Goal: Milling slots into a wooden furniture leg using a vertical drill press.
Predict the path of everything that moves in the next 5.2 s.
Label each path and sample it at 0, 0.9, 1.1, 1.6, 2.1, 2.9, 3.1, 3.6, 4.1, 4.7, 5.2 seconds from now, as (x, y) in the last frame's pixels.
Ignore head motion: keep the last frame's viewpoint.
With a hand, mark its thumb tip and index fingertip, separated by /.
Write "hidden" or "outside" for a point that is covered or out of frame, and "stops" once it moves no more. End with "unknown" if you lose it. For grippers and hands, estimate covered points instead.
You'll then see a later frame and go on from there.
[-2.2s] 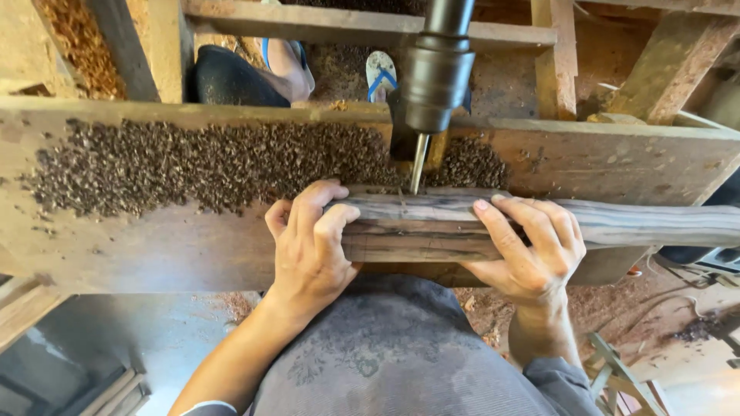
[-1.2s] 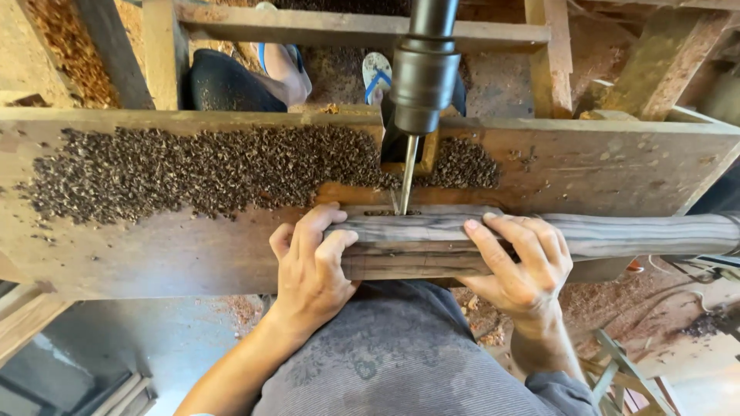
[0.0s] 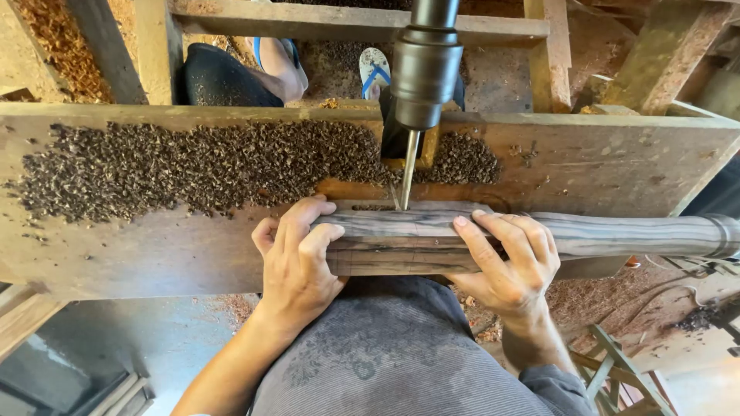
turned wooden furniture leg: (515, 237) (514, 225) (517, 236) (518, 230) (518, 227) (511, 242) (517, 239) (528, 241) (552, 228) (517, 215) (534, 219)
left hand: (339, 251)/(332, 229) (337, 240)/(332, 215) (346, 252)/(336, 228) (348, 243)/(339, 218) (357, 239)/(346, 213) (339, 271)/(329, 232) (344, 258)/(338, 219) (374, 257)/(372, 220) (382, 255)/(380, 218) (312, 241)/(324, 203) (354, 249)/(377, 211)
right hand: (433, 255)/(459, 219) (446, 240)/(466, 206) (442, 256)/(463, 219) (451, 244)/(469, 210) (463, 244)/(480, 205) (442, 261)/(457, 221) (450, 240)/(471, 207) (471, 243)/(503, 212) (489, 246)/(511, 205) (444, 248)/(446, 210) (487, 244)/(491, 217)

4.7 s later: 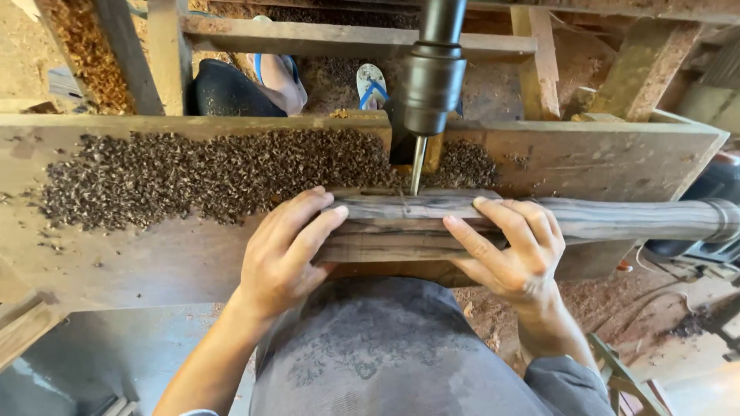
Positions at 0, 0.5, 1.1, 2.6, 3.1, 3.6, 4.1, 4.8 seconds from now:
turned wooden furniture leg: (520, 223) (536, 227) (535, 218) (530, 242) (537, 244) (547, 296) (535, 345) (558, 311)
left hand: (323, 251)/(336, 213) (364, 258)/(386, 220) (329, 250)/(349, 216) (340, 270)/(359, 240) (353, 256)/(370, 229) (386, 329)/(384, 301) (377, 336)/(383, 322) (411, 349)/(433, 320)
right hand: (451, 256)/(452, 220) (492, 252)/(495, 226) (457, 254)/(462, 222) (462, 270)/(467, 242) (472, 259)/(482, 233) (465, 304)/(475, 290) (440, 364)/(479, 345) (497, 334)/(506, 334)

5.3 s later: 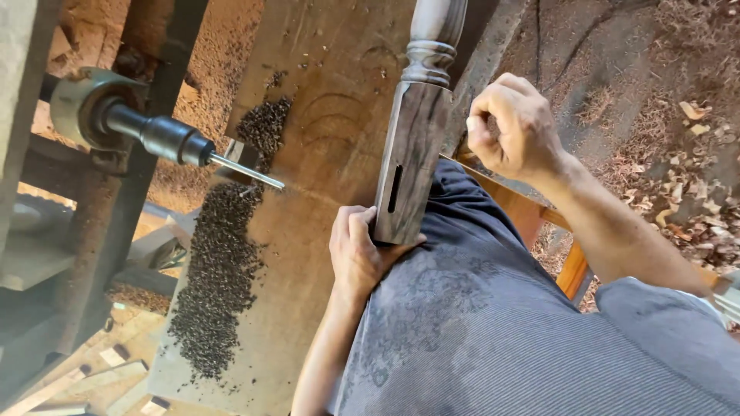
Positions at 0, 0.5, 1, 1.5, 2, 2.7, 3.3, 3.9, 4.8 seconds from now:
turned wooden furniture leg: (428, 75) (433, 75) (430, 66) (389, 152) (442, 186) (420, 191) (438, 63) (532, 39) (303, 338)
left hand: (420, 239)/(372, 210) (425, 240)/(376, 209) (419, 235)/(370, 207) (304, 276)/(261, 242) (310, 266)/(265, 224) (295, 278)/(243, 274) (326, 275)/(281, 251) (375, 243)/(345, 209) (320, 401)/(264, 345)
right hand: (472, 117)/(479, 119) (425, 142)/(423, 137) (399, 155)/(406, 150) (431, 144)/(382, 113) (489, 168)/(441, 127) (466, 177)/(434, 116) (433, 123)/(456, 44) (548, 36)/(491, 31) (464, 234)/(470, 67)

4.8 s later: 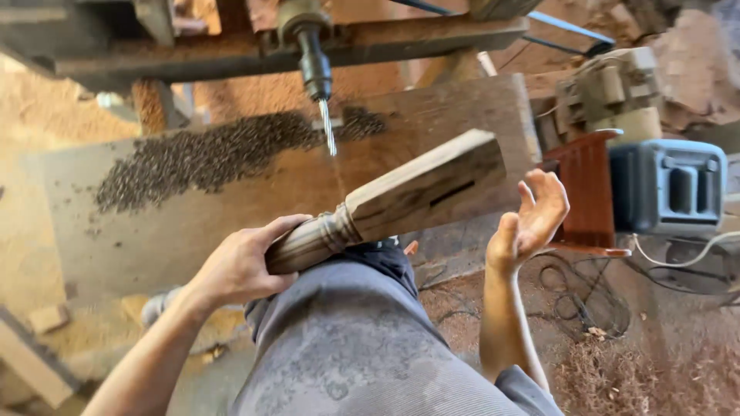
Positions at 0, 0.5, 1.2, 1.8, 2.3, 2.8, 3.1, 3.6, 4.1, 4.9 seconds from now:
turned wooden furniture leg: (335, 229) (227, 220) (221, 177) (223, 170) (223, 167) (221, 167) (221, 168) (222, 167) (221, 165) (218, 156)
left hand: (293, 273)/(311, 211) (203, 257)/(226, 210) (256, 203)/(251, 157) (254, 193)/(251, 153) (255, 189)/(251, 150) (256, 188)/(251, 150) (256, 190)/(251, 150) (251, 187)/(251, 151) (253, 187)/(252, 148) (256, 182)/(250, 140)
right hand: (508, 209)/(541, 175) (372, 165)/(376, 170) (355, 140)/(358, 141) (357, 137)/(357, 137) (355, 135)/(356, 135) (355, 134)/(356, 135) (356, 135)/(356, 136) (354, 133)/(356, 134) (355, 133)/(356, 134) (354, 124)/(354, 124)

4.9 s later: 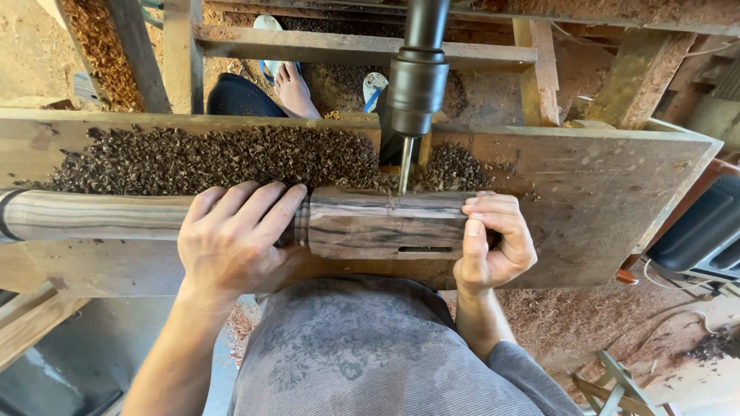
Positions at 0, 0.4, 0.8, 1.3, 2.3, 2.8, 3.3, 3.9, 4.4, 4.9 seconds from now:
turned wooden furniture leg: (249, 220) (252, 213) (297, 258) (334, 264) (231, 231) (231, 230) (231, 231) (231, 230) stops
left hand: (300, 244)/(300, 186) (303, 241)/(303, 181) (282, 257)/(283, 209) (286, 243)/(298, 210) (285, 235)/(303, 204) (285, 232)/(304, 201) (285, 231)/(304, 201) (283, 233)/(303, 201) (284, 227)/(303, 200) (282, 226)/(302, 198)
right hand: (476, 219)/(475, 216) (483, 212)/(483, 210) (473, 251)/(477, 254) (449, 288)/(458, 277) (457, 245)/(456, 238) (458, 239)/(457, 233) (458, 238)/(456, 233) stops

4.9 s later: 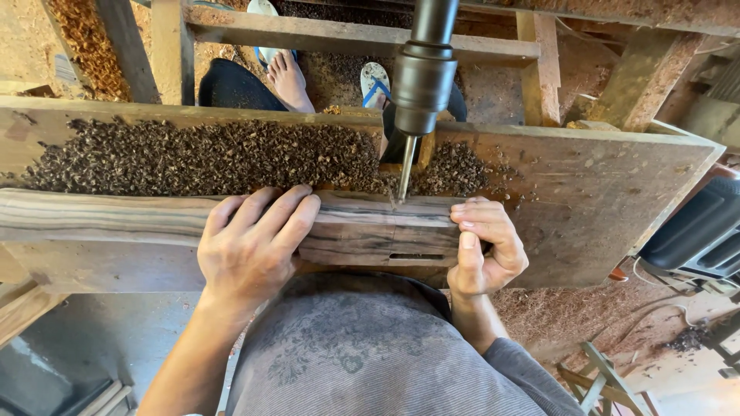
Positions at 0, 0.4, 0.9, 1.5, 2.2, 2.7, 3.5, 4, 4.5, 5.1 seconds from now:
left hand: (291, 222)/(311, 194) (289, 220)/(310, 193) (289, 223)/(309, 194) (292, 237)/(313, 210) (294, 234)/(314, 207) (293, 226)/(313, 200) (297, 223)/(316, 196) (296, 220)/(316, 193) (295, 217)/(315, 189) (290, 235)/(311, 206)
right hand: (469, 231)/(466, 225) (469, 229)/(467, 223) (469, 229)/(467, 222) (461, 251)/(461, 248) (464, 247)/(464, 241) (468, 234)/(467, 230) (464, 232)/(465, 228) (467, 226)/(468, 223) (470, 220)/(470, 216) (459, 242)/(460, 238)

